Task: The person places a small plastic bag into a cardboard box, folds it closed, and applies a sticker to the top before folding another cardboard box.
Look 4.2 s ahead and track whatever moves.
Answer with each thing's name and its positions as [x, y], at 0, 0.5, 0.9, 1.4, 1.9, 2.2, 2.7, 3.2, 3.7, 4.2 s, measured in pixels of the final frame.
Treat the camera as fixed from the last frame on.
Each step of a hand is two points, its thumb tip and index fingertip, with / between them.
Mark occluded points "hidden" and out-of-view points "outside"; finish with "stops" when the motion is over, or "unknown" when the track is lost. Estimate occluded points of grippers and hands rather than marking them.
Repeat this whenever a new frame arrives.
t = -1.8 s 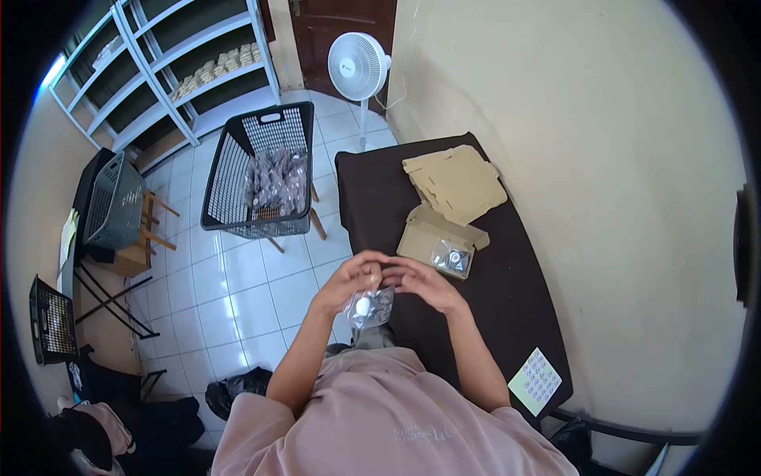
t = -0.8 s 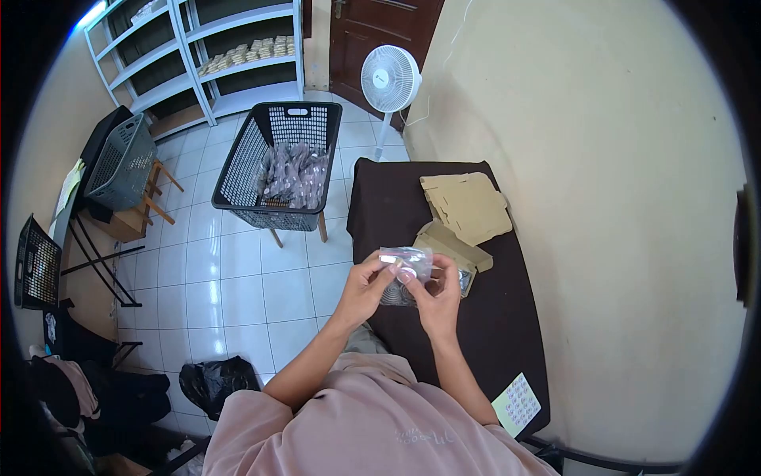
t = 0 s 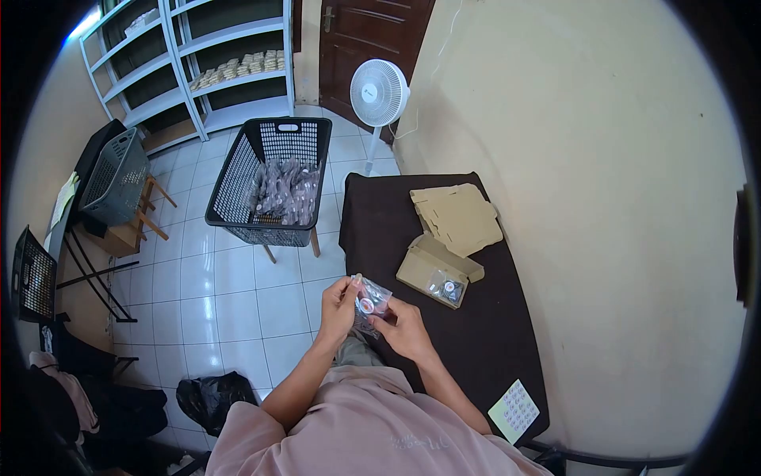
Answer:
small clear plastic bag with dark contents: [371, 305] [363, 330] [359, 329] [358, 330] [404, 301] [433, 270] [436, 261] stops
left hand: [360, 280]/[365, 292] [361, 310]/[359, 317] [353, 314]/[355, 318] [352, 310]/[350, 318] [336, 292]/[340, 289] [346, 297]/[349, 299] [389, 281]/[388, 283] [414, 252]/[409, 237] [418, 248]/[414, 246] [411, 265]/[411, 256]
right hand: [372, 316]/[375, 309] [364, 319]/[361, 329] [357, 326]/[363, 332] [370, 339]/[372, 345] [415, 306]/[415, 305] [438, 275]/[436, 271] [431, 282]/[432, 276] [479, 275]/[493, 274] [472, 274]/[477, 269] [458, 292]/[466, 279]

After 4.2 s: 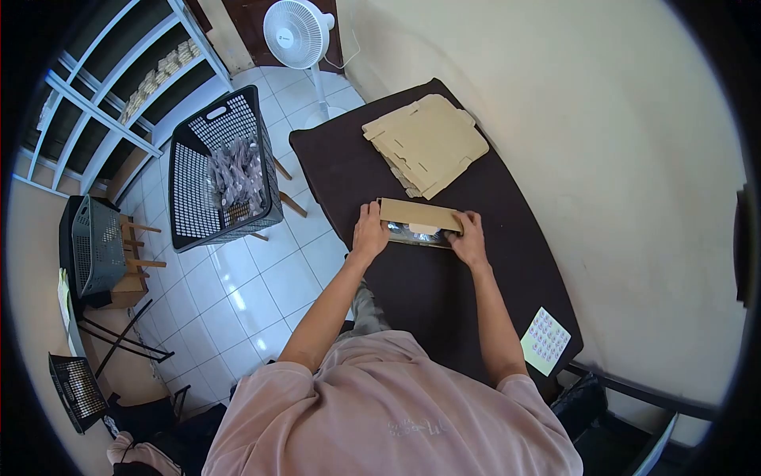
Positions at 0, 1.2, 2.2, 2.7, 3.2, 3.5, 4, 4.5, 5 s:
assembled cardboard box: [419, 223] [414, 227] [413, 228] [413, 229] [414, 226] [414, 226] [415, 226] [394, 245] [396, 253]
left hand: [382, 220]/[379, 209] [376, 237]/[376, 227] [374, 240]/[375, 230] [374, 241]/[375, 229] [387, 249]/[389, 227] [387, 248]/[389, 225] [384, 248]/[386, 224] [375, 243]/[369, 231] [368, 246]/[368, 243]
right hand: [447, 234]/[453, 215] [420, 249]/[424, 232] [419, 251]/[423, 234] [419, 252]/[423, 235] [420, 249]/[423, 234] [420, 249]/[423, 235] [417, 247]/[421, 232] [392, 248]/[405, 235] [390, 270]/[401, 242]

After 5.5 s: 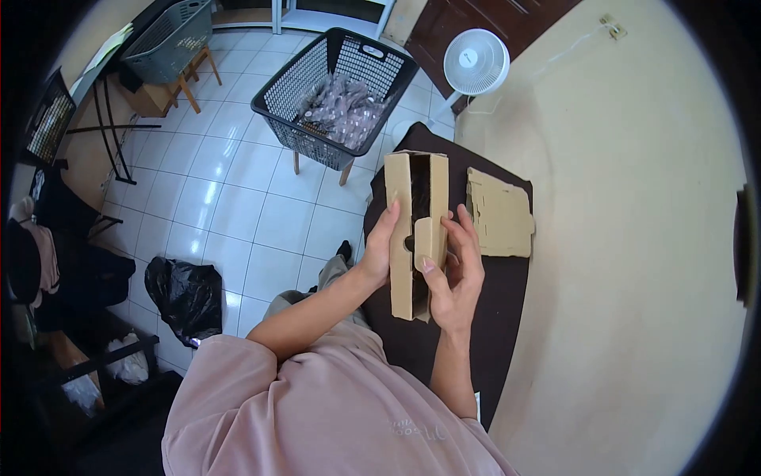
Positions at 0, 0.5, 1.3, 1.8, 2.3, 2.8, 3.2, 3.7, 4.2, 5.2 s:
assembled cardboard box: [416, 234] [388, 225] [391, 228] [390, 228] [391, 228] [391, 227] [392, 228] [433, 220] [448, 223] [454, 226]
left hand: [388, 196]/[436, 195] [332, 193]/[393, 172] [339, 197]/[402, 180] [337, 199]/[398, 176] [338, 202]/[398, 177] [330, 201]/[402, 173] [328, 207]/[405, 174] [405, 213]/[401, 162] [418, 249]/[419, 185] [416, 256]/[430, 192]
right hand: [425, 259]/[445, 220] [388, 264]/[408, 210] [386, 255]/[408, 216] [386, 258]/[405, 221] [389, 263]/[408, 223] [383, 261]/[403, 224] [381, 260]/[408, 228] [415, 251]/[445, 226] [428, 255]/[455, 230] [431, 261]/[461, 239]

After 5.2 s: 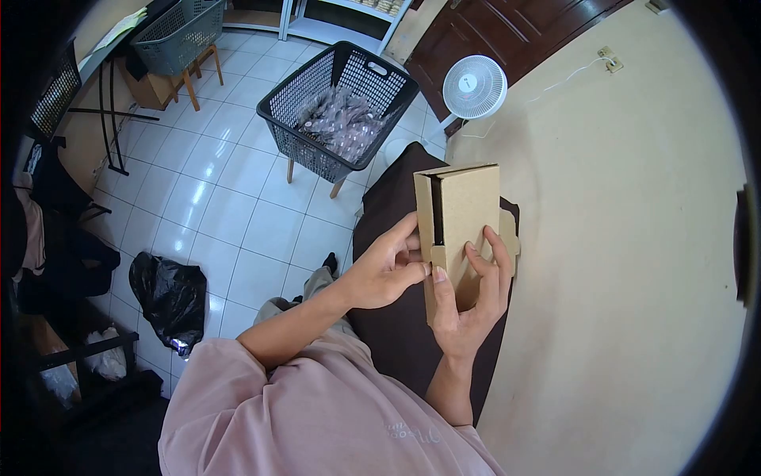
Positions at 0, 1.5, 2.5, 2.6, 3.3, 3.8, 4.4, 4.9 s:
assembled cardboard box: [459, 240] [427, 295] [459, 320] stops
round white sticker: hidden hidden hidden hidden [446, 424] [468, 359] [464, 319] [463, 322]
left hand: [425, 265]/[439, 208] [370, 289]/[368, 288] [384, 251]/[379, 249] [382, 254]/[375, 252] [369, 262]/[363, 260] [368, 263]/[364, 260] [344, 254]/[341, 252] [367, 236]/[363, 235]
right hand: [439, 270]/[467, 251] [441, 313]/[448, 306] [429, 435]/[430, 435] [435, 434]/[437, 435] [443, 418]/[445, 419] [473, 365]/[473, 363] [467, 317]/[469, 321] [465, 322]/[472, 324]

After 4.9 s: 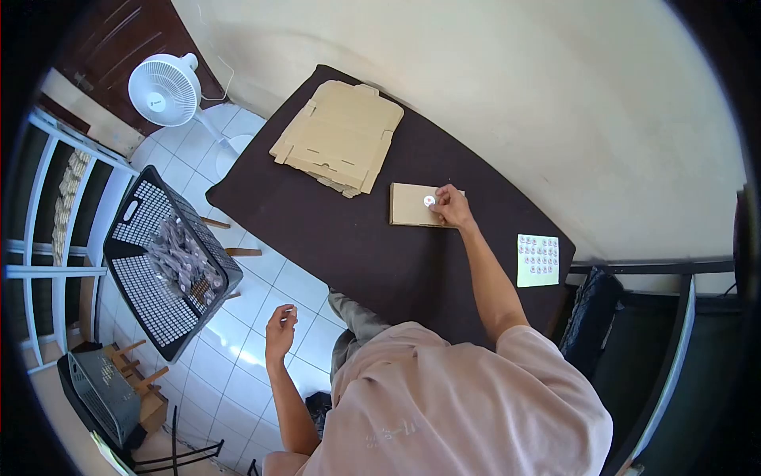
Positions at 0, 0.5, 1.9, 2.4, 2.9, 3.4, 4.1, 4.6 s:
round white sticker: [429, 201] [429, 202] [499, 197] stops
flat cardboard box blank: [340, 136] [340, 136] [362, 172] [400, 235] [401, 232] [400, 231] [400, 241] [399, 245]
left hand: [294, 311]/[293, 307] [285, 266]/[285, 263] [274, 207]/[293, 214] [375, 267]/[380, 235] [390, 283]/[401, 256] [380, 299]/[391, 270] [348, 243]/[361, 227] [347, 276]/[336, 244]
right hand: [430, 206]/[437, 197] [423, 202]/[439, 194] [405, 197]/[413, 202] [407, 271]/[432, 262] [409, 232]/[433, 220] [405, 275]/[432, 263] [452, 262]/[448, 249] [439, 292]/[453, 284]

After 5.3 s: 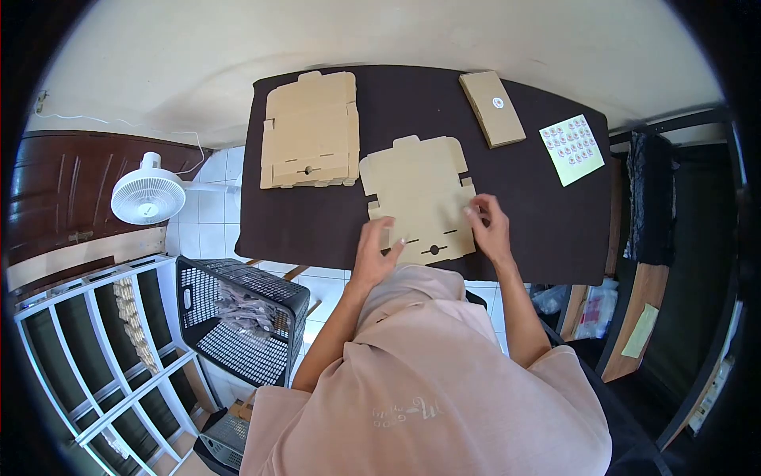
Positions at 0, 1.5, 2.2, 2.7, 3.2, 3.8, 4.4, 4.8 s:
flat cardboard box blank: [420, 200] [417, 195] [414, 190] [419, 200] [417, 201] [423, 224] [425, 225] [420, 221]
left hand: [400, 242]/[389, 220] [394, 263]/[390, 244] [390, 241]/[377, 203] [389, 210]/[382, 204] [381, 190]/[367, 189] [399, 252]/[396, 217] [403, 258]/[393, 218] [399, 246]/[393, 215]
right hand: [466, 214]/[476, 200] [469, 234]/[464, 223] [462, 219]/[457, 197] [448, 233]/[447, 223] [453, 170]/[458, 164] [452, 198]/[454, 193] [389, 234]/[397, 205] [448, 196]/[452, 176]

